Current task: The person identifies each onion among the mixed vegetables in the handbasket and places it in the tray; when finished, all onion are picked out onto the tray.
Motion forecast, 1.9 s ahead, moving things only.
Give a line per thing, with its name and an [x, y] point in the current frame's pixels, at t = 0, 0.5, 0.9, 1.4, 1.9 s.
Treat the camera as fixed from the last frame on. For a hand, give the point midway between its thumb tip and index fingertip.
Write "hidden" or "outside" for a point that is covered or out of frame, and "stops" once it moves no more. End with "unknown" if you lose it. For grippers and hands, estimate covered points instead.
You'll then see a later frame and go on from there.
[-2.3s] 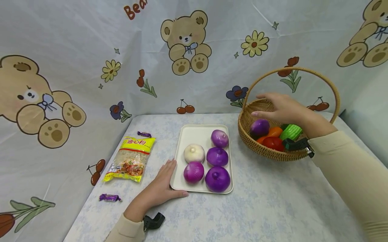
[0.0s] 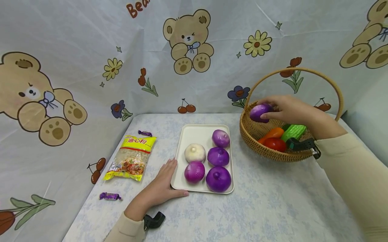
purple onion with a pale patch: [261, 113] [234, 117] [205, 128] [200, 135] [203, 137]
right hand: [262, 112] [235, 117] [205, 128] [198, 133] [201, 133]

